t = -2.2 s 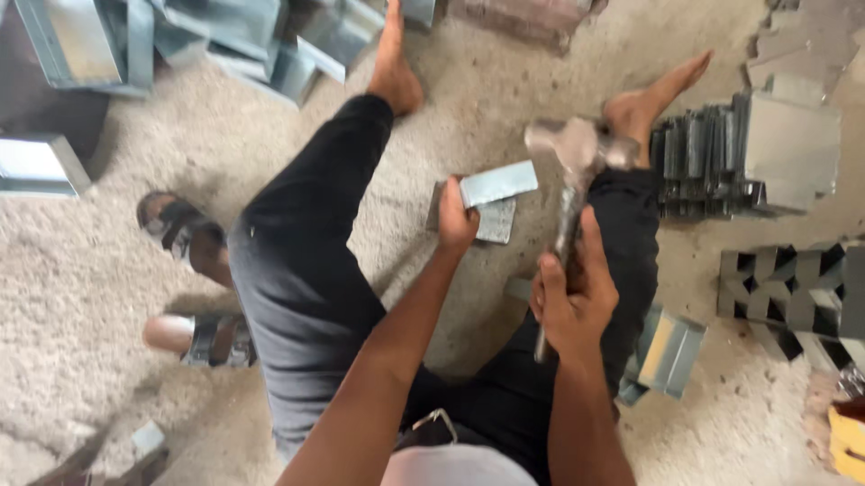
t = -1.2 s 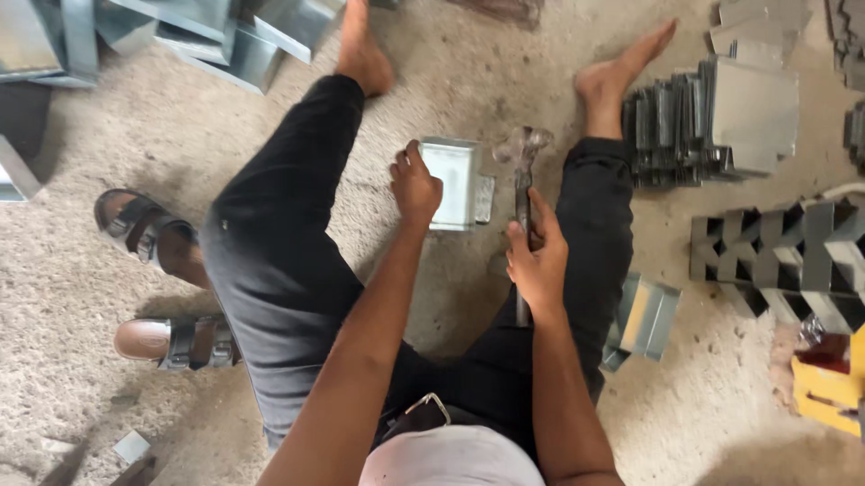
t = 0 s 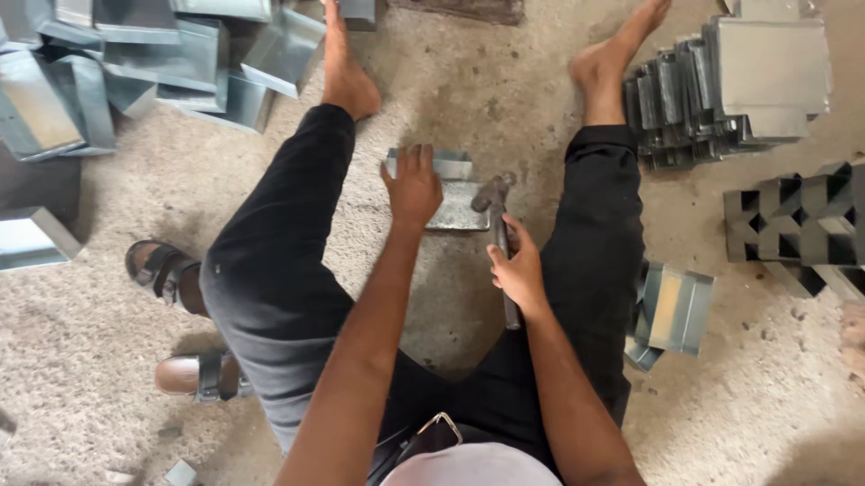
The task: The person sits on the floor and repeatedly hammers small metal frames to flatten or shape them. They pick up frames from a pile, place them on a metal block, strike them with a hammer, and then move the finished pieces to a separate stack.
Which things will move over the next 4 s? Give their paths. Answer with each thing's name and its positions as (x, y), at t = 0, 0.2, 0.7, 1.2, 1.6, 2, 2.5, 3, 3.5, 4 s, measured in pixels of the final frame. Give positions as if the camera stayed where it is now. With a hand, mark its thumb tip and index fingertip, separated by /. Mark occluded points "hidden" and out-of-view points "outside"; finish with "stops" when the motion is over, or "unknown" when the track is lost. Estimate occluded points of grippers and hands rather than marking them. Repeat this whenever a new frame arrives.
ball-peen hammer: (500, 232) (496, 230) (505, 224) (503, 202) (496, 211) (479, 219) (501, 227) (535, 210) (469, 234) (474, 224)
shallow sheet-metal tray: (432, 167) (429, 165) (438, 203) (432, 201) (431, 193) (430, 201) (431, 206) (465, 164) stops
left hand: (435, 175)/(426, 146) (426, 178)/(425, 168) (431, 171)/(409, 145) (403, 184)/(399, 149) (405, 186)/(399, 148) (404, 190)/(401, 150) (443, 187)/(428, 163) (416, 154)/(426, 177) (422, 168)/(435, 181) (425, 169)/(437, 174)
right hand: (490, 247)/(503, 217) (485, 247)/(494, 217) (492, 239)/(511, 210) (492, 237)/(513, 199) (490, 238)/(504, 204) (475, 240)/(487, 203) (491, 245)/(507, 213) (512, 241)/(547, 202) (475, 277)/(482, 236) (479, 268)/(487, 230)

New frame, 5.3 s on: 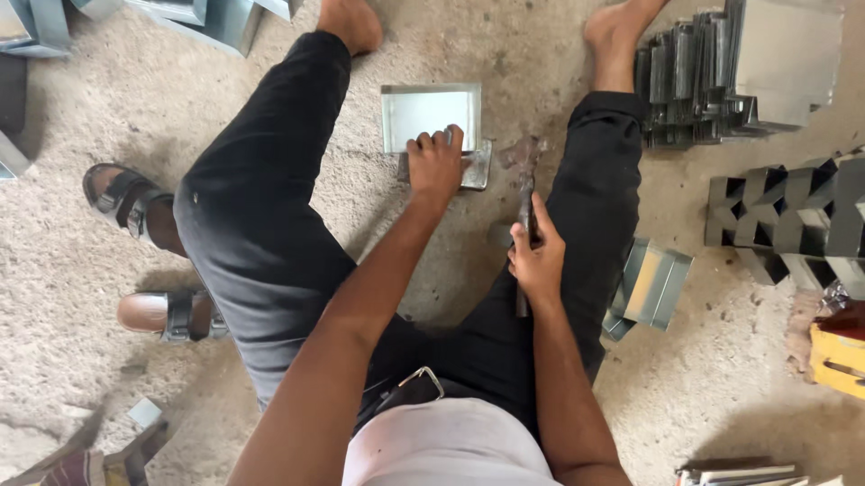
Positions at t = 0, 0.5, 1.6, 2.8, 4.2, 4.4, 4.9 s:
ball-peen hammer: (526, 207) (517, 213) (553, 173) (529, 197) (506, 204) (508, 196) (482, 180)
shallow sheet-metal tray: (430, 119) (409, 172) (429, 155) (434, 137) (440, 167) (432, 158) (427, 158)
left hand: (467, 157)/(452, 135) (427, 151)/(438, 141) (448, 151)/(458, 128) (453, 139)/(457, 115) (425, 139)/(408, 108) (405, 143)/(402, 118) (396, 135)/(398, 102)
right hand: (513, 225)/(534, 196) (508, 234)/(525, 202) (535, 208)/(566, 170) (515, 223)/(538, 188) (494, 226)/(508, 192) (495, 222)/(512, 185) (476, 203)/(491, 166)

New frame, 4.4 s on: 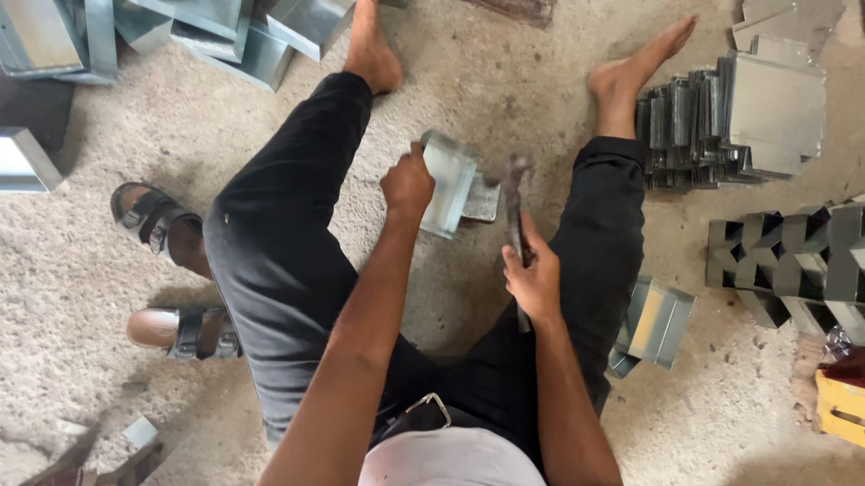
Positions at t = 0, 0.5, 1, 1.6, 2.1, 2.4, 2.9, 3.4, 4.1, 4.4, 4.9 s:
ball-peen hammer: (515, 223) (492, 206) (520, 211) (599, 220) (497, 248) (587, 229) (518, 220) (510, 233) (593, 243) (572, 239) (572, 239)
shallow sheet-metal tray: (443, 185) (439, 184) (430, 176) (477, 163) (490, 162) (439, 181) (436, 170) (464, 172) hidden hidden hidden
shallow sheet-metal tray: (655, 323) (655, 323) (655, 323) (655, 323) (655, 323) (655, 323) (655, 323) (655, 323) (655, 323) (655, 323) (713, 262)
left hand: (419, 169)/(416, 146) (410, 161)/(414, 132) (479, 189)/(461, 176) (430, 160)/(444, 163) (452, 151)/(453, 171) (471, 151)/(457, 168) (465, 150)/(454, 168) (429, 166)/(425, 133) (261, 89)/(254, 63) (326, 101)/(330, 76) (491, 194)/(490, 166)
right hand: (504, 245)/(521, 211) (486, 227)/(501, 193) (508, 226)/(520, 201) (559, 276)/(608, 239) (502, 297)/(513, 258) (569, 276)/(599, 241) (511, 241)/(527, 218) (499, 249)/(510, 224) (623, 267)/(638, 244) (644, 291)/(716, 288) (674, 261)/(755, 254)

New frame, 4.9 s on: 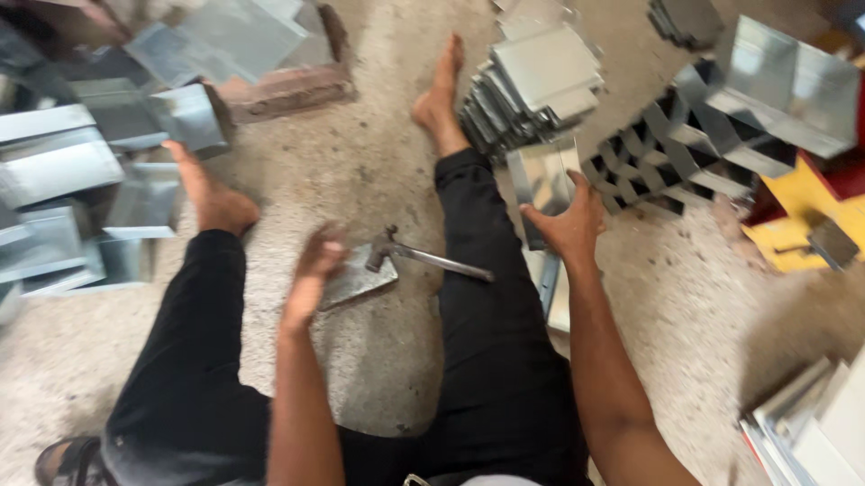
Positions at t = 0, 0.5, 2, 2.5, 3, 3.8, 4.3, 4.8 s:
ball-peen hammer: (422, 257) (434, 244) (392, 239) (366, 233) (400, 243) (364, 237) (341, 248) (329, 267)
shallow sheet-metal tray: (547, 192) (280, 237) (315, 251) (318, 255) (319, 252) (348, 220) stops
left hand: (334, 244)/(331, 220) (290, 256)/(286, 245) (326, 240)/(333, 211) (333, 237)/(330, 227) (332, 232)/(330, 228) (337, 248)/(323, 233) (342, 251)/(329, 240) (339, 251)/(329, 241)
right hand: (524, 208)/(574, 168) (402, 257)/(408, 226) (384, 251)/(390, 217) (368, 243)/(357, 207) (393, 238)/(395, 206) (373, 272)/(381, 215) (352, 262)/(333, 219) (346, 275)/(314, 240)

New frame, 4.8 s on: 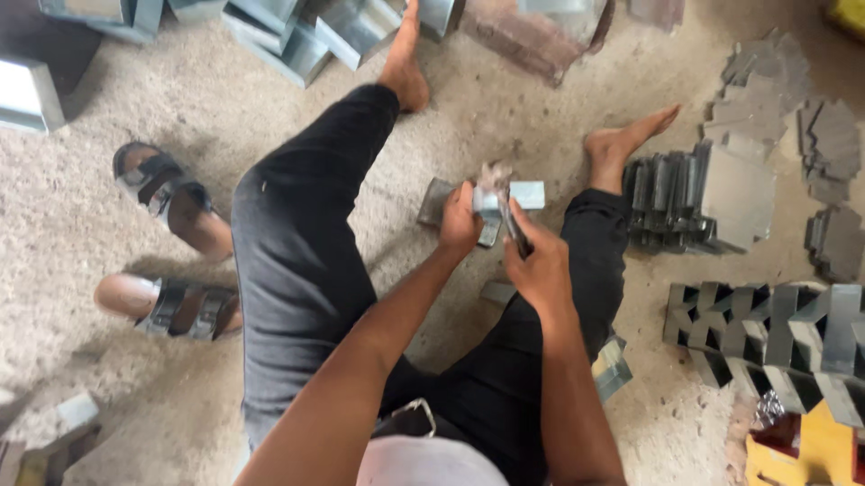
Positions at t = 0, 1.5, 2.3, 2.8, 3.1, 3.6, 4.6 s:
ball-peen hammer: (512, 223) (549, 262) (517, 222) (544, 225) (536, 250) (517, 261) (623, 255)
shallow sheet-metal tray: (510, 197) (470, 206) (514, 205) (502, 206) (451, 207) (440, 210) (453, 197)
left hand: (475, 210)/(478, 197) (479, 197)/(484, 186) (474, 216)/(476, 187) (470, 209)/(474, 179) (438, 189)/(452, 165) (459, 244)/(467, 232) (480, 197)/(474, 196)
right hand: (507, 238)/(515, 194) (534, 260)/(561, 236) (504, 248)/(521, 213) (537, 232)/(554, 203) (523, 254)/(548, 231) (509, 261)/(529, 239) (601, 280)/(649, 257)

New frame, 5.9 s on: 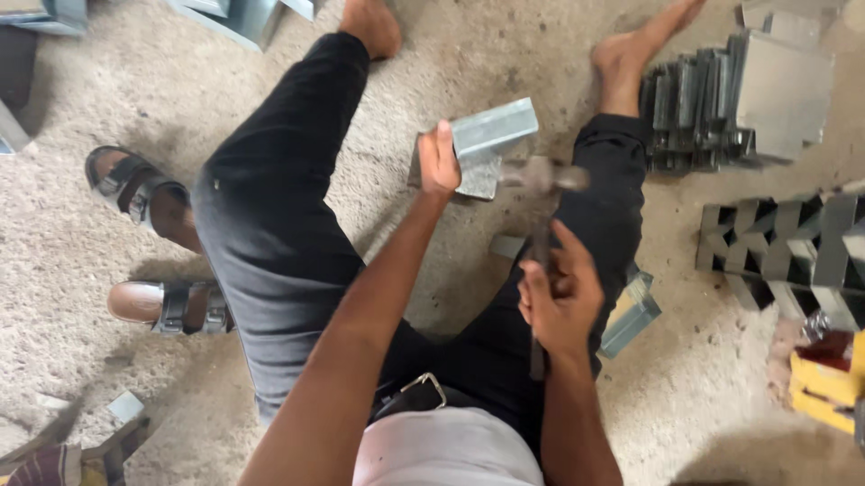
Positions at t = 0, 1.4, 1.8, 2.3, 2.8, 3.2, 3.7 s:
ball-peen hammer: (539, 236) (512, 205) (517, 226) (506, 228) (531, 210) (520, 206) (499, 194)
shallow sheet-metal tray: (492, 131) (398, 122) (435, 186) (436, 199) (482, 177) (474, 186) (437, 159)
left hand: (446, 119)/(460, 140) (435, 134)/(428, 102) (449, 165)/(453, 153) (444, 180)/(448, 164) (480, 176)/(485, 155) (473, 174)/(477, 155) (434, 135)/(449, 117)
right hand: (531, 267)/(560, 226) (502, 208)/(523, 179) (503, 225)/(526, 201) (495, 235)/(514, 213) (600, 140)/(622, 127) (698, 68)/(717, 63) (488, 210)/(515, 180)

